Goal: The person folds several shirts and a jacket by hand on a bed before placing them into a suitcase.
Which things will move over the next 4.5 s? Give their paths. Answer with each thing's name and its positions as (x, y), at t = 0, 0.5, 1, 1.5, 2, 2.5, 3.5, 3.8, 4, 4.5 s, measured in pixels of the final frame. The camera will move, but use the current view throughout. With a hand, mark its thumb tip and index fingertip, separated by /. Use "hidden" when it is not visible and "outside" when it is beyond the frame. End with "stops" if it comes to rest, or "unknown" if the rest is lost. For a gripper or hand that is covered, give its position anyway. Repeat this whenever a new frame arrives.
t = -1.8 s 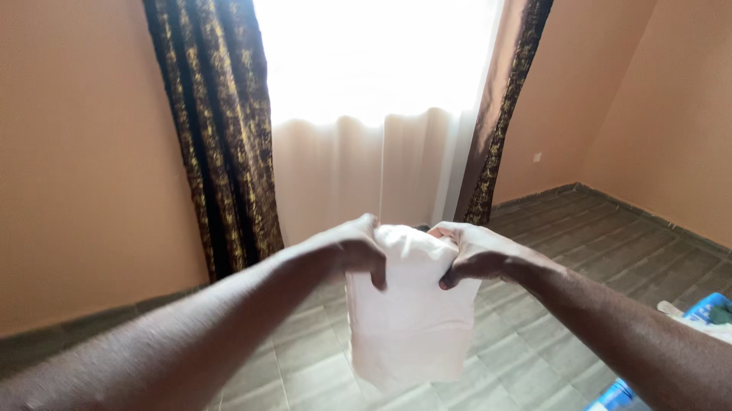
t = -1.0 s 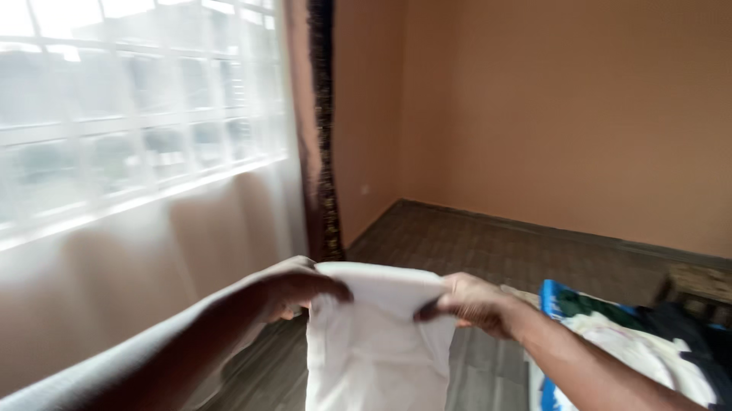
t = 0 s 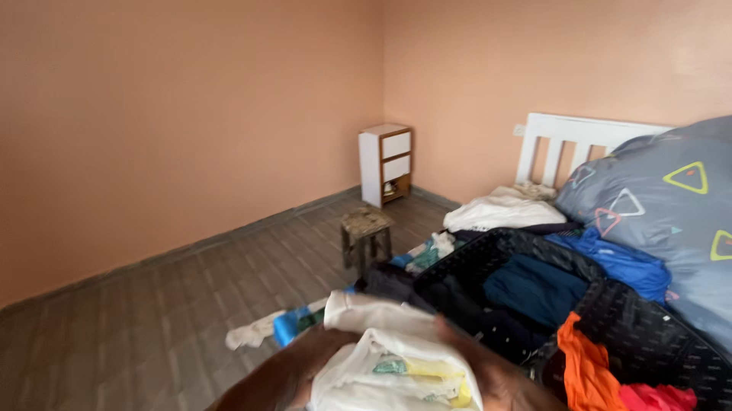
white shirt with yellow and green print: (395, 360) (436, 272) (464, 264) (496, 246) (508, 240) (503, 246) (513, 256) (502, 242) (501, 239) (514, 248)
left hand: (365, 320)/(380, 326) (418, 260)/(426, 273) (454, 254)/(459, 267) (483, 242)/(492, 237) (497, 257)/(498, 254) (502, 256)/(502, 252) (514, 278)/(519, 264) (497, 270)/(511, 254) (505, 267)/(510, 254) (501, 268)/(500, 260)
right hand: (467, 304)/(442, 309) (474, 282)/(461, 285) (489, 287)/(476, 289) (509, 256)/(511, 262) (496, 264)/(519, 244) (512, 266)/(510, 278) (507, 278)/(510, 284) (507, 272)/(509, 277) (514, 238)/(514, 237) (502, 248)/(513, 233)

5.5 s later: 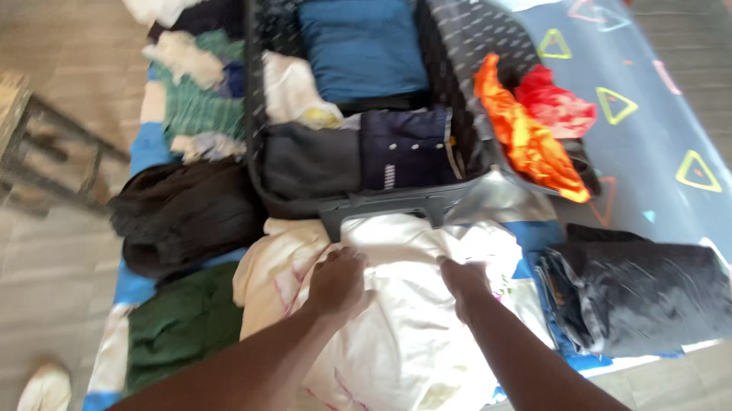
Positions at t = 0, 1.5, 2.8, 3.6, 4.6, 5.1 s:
white cloth with embroidered pink flowers: (412, 308) (442, 333) hidden outside hidden outside
left hand: (372, 291)/(366, 265) (370, 172)/(361, 110) unknown
right hand: (440, 257)/(460, 267) (355, 129)/(310, 84) unknown

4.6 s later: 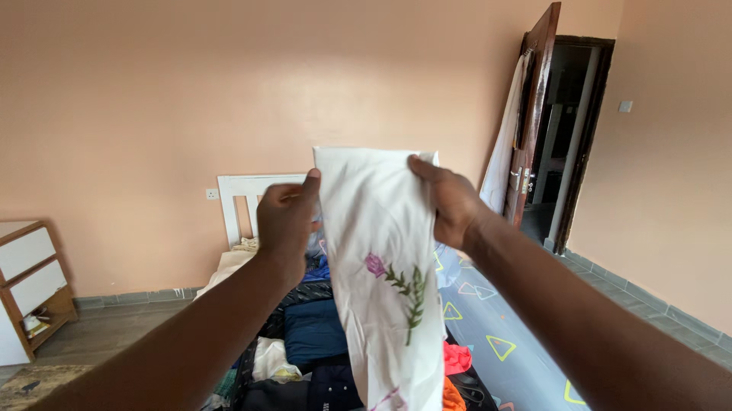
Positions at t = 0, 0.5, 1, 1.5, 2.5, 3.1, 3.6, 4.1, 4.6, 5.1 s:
white cloth with embroidered pink flowers: (387, 285) (371, 280) (359, 352) (345, 359) (339, 311) (319, 320) (339, 377) (339, 409) (322, 366) (317, 364)
left hand: (321, 171)/(319, 192) (346, 227)/(368, 237) (327, 291)/(329, 292) (307, 325)/(301, 292) (322, 247)/(336, 270) (250, 291)/(300, 297) (313, 371)/(322, 372) (317, 406)/(323, 409) (307, 374)/(301, 347) (319, 380)/(314, 363)
right hand: (411, 159)/(391, 171) (431, 147)/(407, 156) (378, 289)/(372, 297) (381, 345)/(373, 312) (318, 253)/(339, 200) (340, 292)/(336, 298) (355, 355)/(356, 361) (352, 394)/(356, 402) (330, 379)/(335, 363) (329, 361)/(332, 349)

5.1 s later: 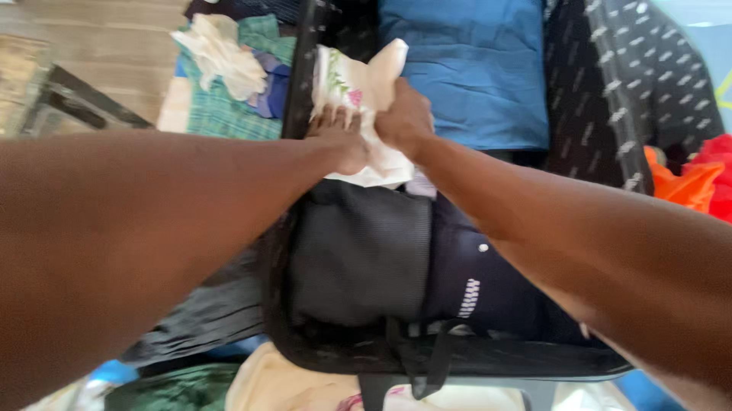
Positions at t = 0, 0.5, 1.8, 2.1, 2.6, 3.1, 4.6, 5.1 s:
white cloth with embroidered pink flowers: (361, 112) (376, 120) (363, 106) (362, 114) (345, 108) (333, 123) hidden hidden
left hand: (363, 139)/(355, 107) (374, 113)/(368, 101) (364, 62)/(363, 60) (370, 90)/(370, 66) (373, 83)/(365, 48) (391, 188)/(392, 179) unknown
right hand: (386, 112)/(393, 91) (385, 107)/(387, 99) (335, 158)/(339, 133) (355, 157)/(360, 119) (338, 149)/(340, 116) (388, 202)/(393, 204) unknown

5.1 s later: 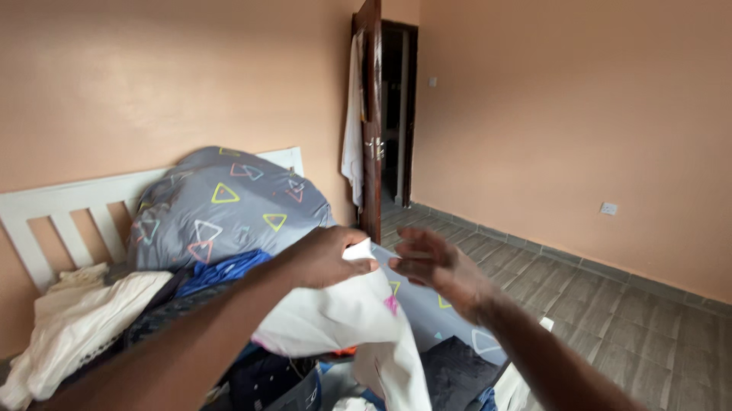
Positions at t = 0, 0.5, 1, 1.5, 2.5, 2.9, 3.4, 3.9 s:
white floral cloth with pink trim: (349, 314) (400, 258) (374, 242) (372, 284) (390, 259) (404, 237) (369, 231) (341, 223)
left hand: (374, 269)/(361, 258) (401, 172)/(389, 173) (292, 174)/(284, 175) (289, 208)/(293, 219) (348, 140)/(356, 191) (344, 183)/(332, 213) (316, 156)/(318, 155) (319, 159)/(312, 167)
right hand: (400, 258)/(399, 234) (422, 226)/(413, 227) (521, 177)/(514, 181) (472, 188)/(465, 186) (381, 162)/(382, 164) (433, 140)/(432, 145) (424, 165)/(411, 172) (360, 161)/(357, 156)

